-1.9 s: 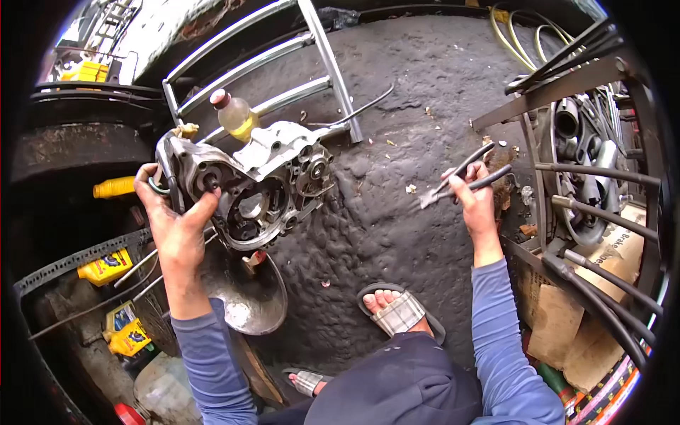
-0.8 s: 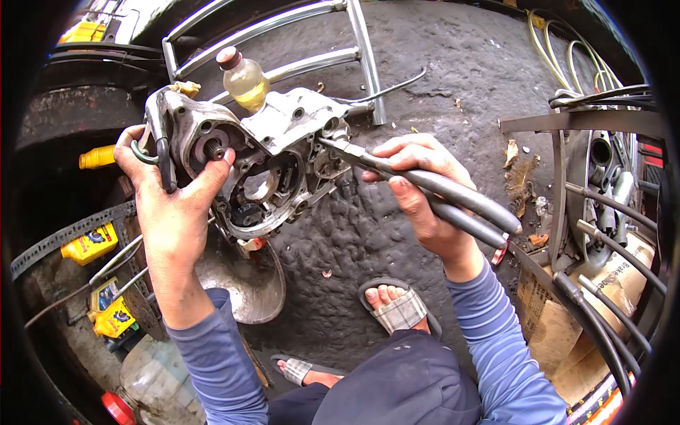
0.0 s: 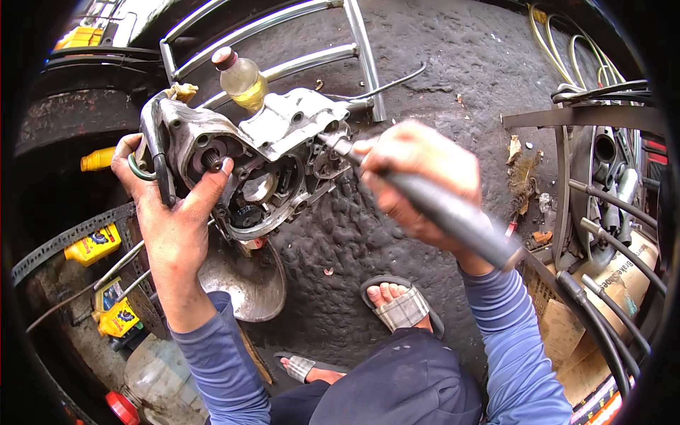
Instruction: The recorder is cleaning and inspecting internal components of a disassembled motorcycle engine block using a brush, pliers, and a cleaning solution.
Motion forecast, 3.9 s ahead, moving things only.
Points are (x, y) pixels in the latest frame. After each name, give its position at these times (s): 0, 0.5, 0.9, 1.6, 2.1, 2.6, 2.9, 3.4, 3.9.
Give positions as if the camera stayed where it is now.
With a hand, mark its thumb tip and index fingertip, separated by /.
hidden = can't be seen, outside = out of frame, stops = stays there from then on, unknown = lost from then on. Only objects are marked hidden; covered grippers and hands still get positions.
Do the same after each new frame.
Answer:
long gray-handled pliers: (420, 193) (416, 204) (403, 208) (409, 154) (423, 161) (418, 142) (415, 185) (407, 184) (393, 194)
left hand: (223, 164)/(150, 133) (223, 163)/(153, 133) (222, 169)/(150, 144) (208, 163)/(147, 141) (208, 166)/(148, 138) (202, 170)/(149, 140) (200, 171)/(148, 141) (204, 173)/(148, 142) (197, 169)/(153, 139)
right hand: (370, 177)/(368, 160) (388, 191)/(395, 178) (376, 190)/(382, 177) (374, 155)/(368, 142) (385, 166)/(386, 148) (378, 135)/(374, 120) (380, 174)/(380, 162) (366, 172)/(367, 158) (350, 178)/(347, 155)

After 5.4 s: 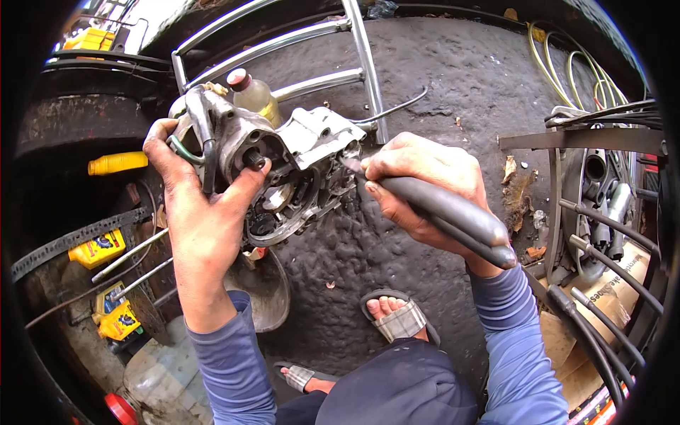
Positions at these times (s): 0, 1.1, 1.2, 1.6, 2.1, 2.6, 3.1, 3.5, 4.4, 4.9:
silver engine crankcase half: (272, 165) (272, 165) (276, 166) (272, 164) (267, 164) (271, 164) (264, 173) (257, 178) (178, 330) (187, 322)
long gray-handled pliers: (430, 205) (404, 221) (417, 202) (417, 194) (399, 214) (430, 168) (441, 175) (453, 182) (404, 212) (376, 228)
red-capped plastic bottle of yellow liquid: (255, 100) (255, 100) (255, 100) (255, 100) (255, 100) (255, 100) (255, 100) (255, 100) (228, 160) (219, 266)
left hand: (263, 162)/(191, 120) (258, 153)/(191, 118) (264, 153)/(192, 114) (260, 155)/(189, 117) (255, 151)/(186, 115) (249, 160)/(184, 122) (245, 171)/(178, 131) (251, 178)/(175, 137) (183, 364)/(144, 376) (184, 351)/(151, 362)
right hand: (379, 192)/(376, 174) (375, 205)/(361, 182) (379, 186)/(363, 153) (384, 182)/(375, 162) (386, 194)/(384, 183) (400, 162)/(400, 152) (398, 167)/(396, 162) (436, 195)/(443, 190) (261, 165)/(223, 136) (230, 276)/(219, 258)

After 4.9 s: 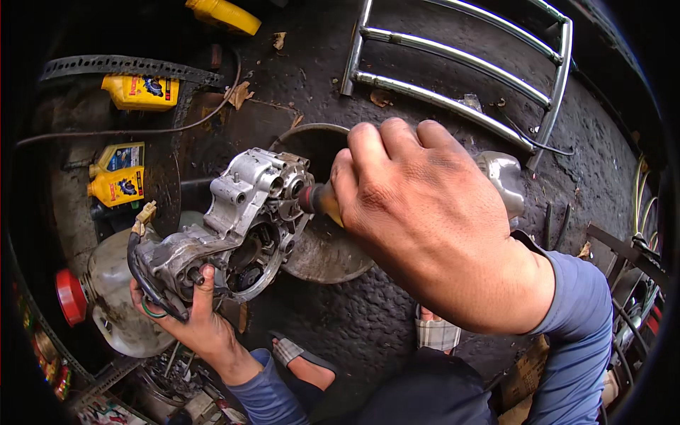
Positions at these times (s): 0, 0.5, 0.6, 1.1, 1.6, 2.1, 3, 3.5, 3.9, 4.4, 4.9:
silver engine crankcase half: (228, 232) (223, 234) (218, 240) (223, 250) (234, 240) (239, 231) (235, 231) (236, 232) (237, 234) (236, 235) (220, 254)
red-capped plastic bottle of yellow liquid: (420, 193) (385, 174) (356, 153) (333, 32) (434, 52) stops
orange-tipped paintbrush: (360, 195) (360, 195) (360, 195) (360, 195) (360, 195) (332, 206) (328, 231) (338, 221) (329, 238) (309, 267) (350, 224)
left hand: (205, 268)/(144, 262) (219, 268)/(147, 275) (219, 274)/(144, 288) (227, 288)/(155, 292) (221, 270)/(157, 271) (224, 258)/(159, 256) (224, 248)/(159, 238) (220, 251)/(159, 243) (220, 252)/(162, 244) (225, 253)/(163, 249) (198, 289)/(143, 283)
right hand: (377, 209)/(377, 177) (386, 180)/(365, 152) (381, 163)/(352, 128) (338, 57)/(340, 11) (450, 95)/(483, 65) (334, 227)/(329, 211) (335, 251)/(319, 231) (333, 228)/(330, 219) (328, 251)/(321, 240) (307, 299)/(304, 280) (336, 244)/(336, 226)

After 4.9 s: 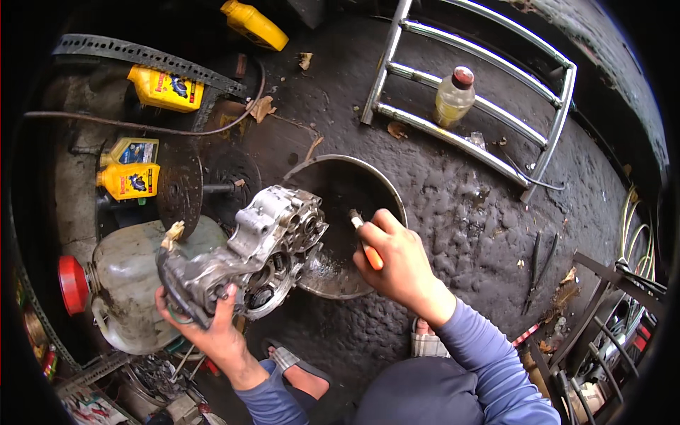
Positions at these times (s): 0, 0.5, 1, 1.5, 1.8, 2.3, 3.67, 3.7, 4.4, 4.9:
silver engine crankcase half: (250, 257) (225, 277) (238, 268) (253, 271) (256, 273) (250, 261) (280, 256) (283, 255) (356, 242) (481, 218)
long gray-handled pliers: (538, 271) (538, 271) (538, 271) (538, 271) (538, 271) (538, 271) (538, 271) (538, 271) (556, 285) (534, 305)
orange-tipped paintbrush: (364, 238) (334, 257) (339, 215) (343, 224) (368, 235) (371, 232) (381, 232) (381, 232) hidden hidden
left hand: (226, 289)/(165, 279) (191, 315)/(157, 300) (192, 304)/(165, 286) (207, 290)/(191, 270) (213, 294)/(189, 271) (203, 283)/(175, 258) (224, 258)/(218, 240) (225, 256)/(219, 238) (263, 229)/(246, 160) (507, 173)/(474, 94)
right hand: (358, 255)/(361, 239) (333, 250)/(340, 245) (347, 211)/(353, 215) (355, 224)/(359, 215) (369, 237)/(376, 226) (383, 226)/(389, 222) (536, 244)/(562, 232) (540, 248)/(566, 236) (549, 285)/(576, 277) (533, 297)/(544, 289)

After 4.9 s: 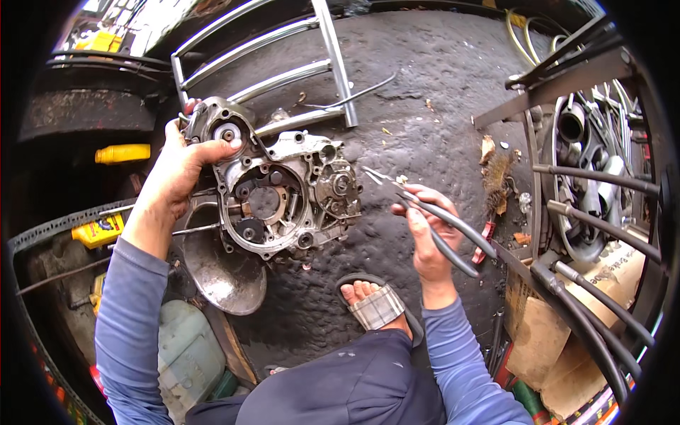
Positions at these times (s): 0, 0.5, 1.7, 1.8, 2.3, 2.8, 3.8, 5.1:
silver engine crankcase half: (274, 186) (271, 192) (275, 194) (278, 191) (273, 194) (268, 200) (262, 200) (262, 196)
long gray-handled pliers: (427, 216) (367, 215) (413, 182) (401, 183) (392, 174) (390, 186) (358, 233) (374, 221)
left hand: (236, 147)/(204, 113) (232, 151)/(201, 135) (235, 152)/(198, 140) (237, 153)/(199, 140) (230, 159)/(191, 145) (215, 178)/(196, 156) (217, 177)/(197, 153) (225, 177)/(200, 155)
right hand: (411, 209)/(419, 193) (352, 203)/(347, 187) (412, 166)/(412, 161) (397, 167)/(397, 163) (408, 163)/(402, 164) (372, 171)/(374, 164) (343, 206)/(345, 194) (351, 204)/(354, 191)

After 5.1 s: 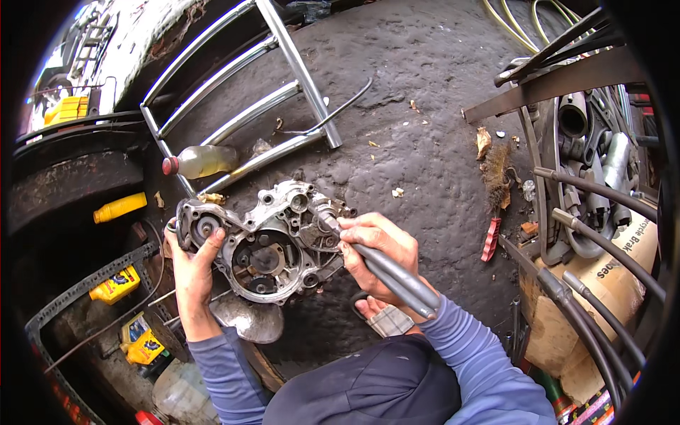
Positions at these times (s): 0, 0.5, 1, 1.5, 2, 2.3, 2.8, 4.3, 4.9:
silver engine crankcase half: (262, 239) (266, 239) (270, 241) (244, 282) (185, 357) (203, 361) (222, 371) (215, 359) (209, 360)
long gray-handled pliers: (374, 258) (387, 231) (424, 250) (423, 159) stops
red-capped plastic bottle of yellow liquid: (202, 161) (202, 161) (202, 161) (202, 161) (208, 153) (201, 236) (181, 251) (205, 242) (222, 262)
left hand: (222, 231)/(193, 211) (223, 230)/(192, 210) (226, 231)/(189, 212) (223, 305)/(165, 282) (185, 383)/(150, 390) (210, 389)/(173, 402) (221, 407)/(200, 406) (196, 391)/(184, 387) (198, 385)/(182, 383)
right hand: (348, 244)/(348, 235) (349, 228)/(350, 219) (391, 218)/(393, 210) (438, 191)/(430, 171) (216, 171)/(202, 127) (213, 234)/(186, 230) (190, 298)/(190, 289) (190, 291)/(187, 278) (205, 294)/(201, 281)

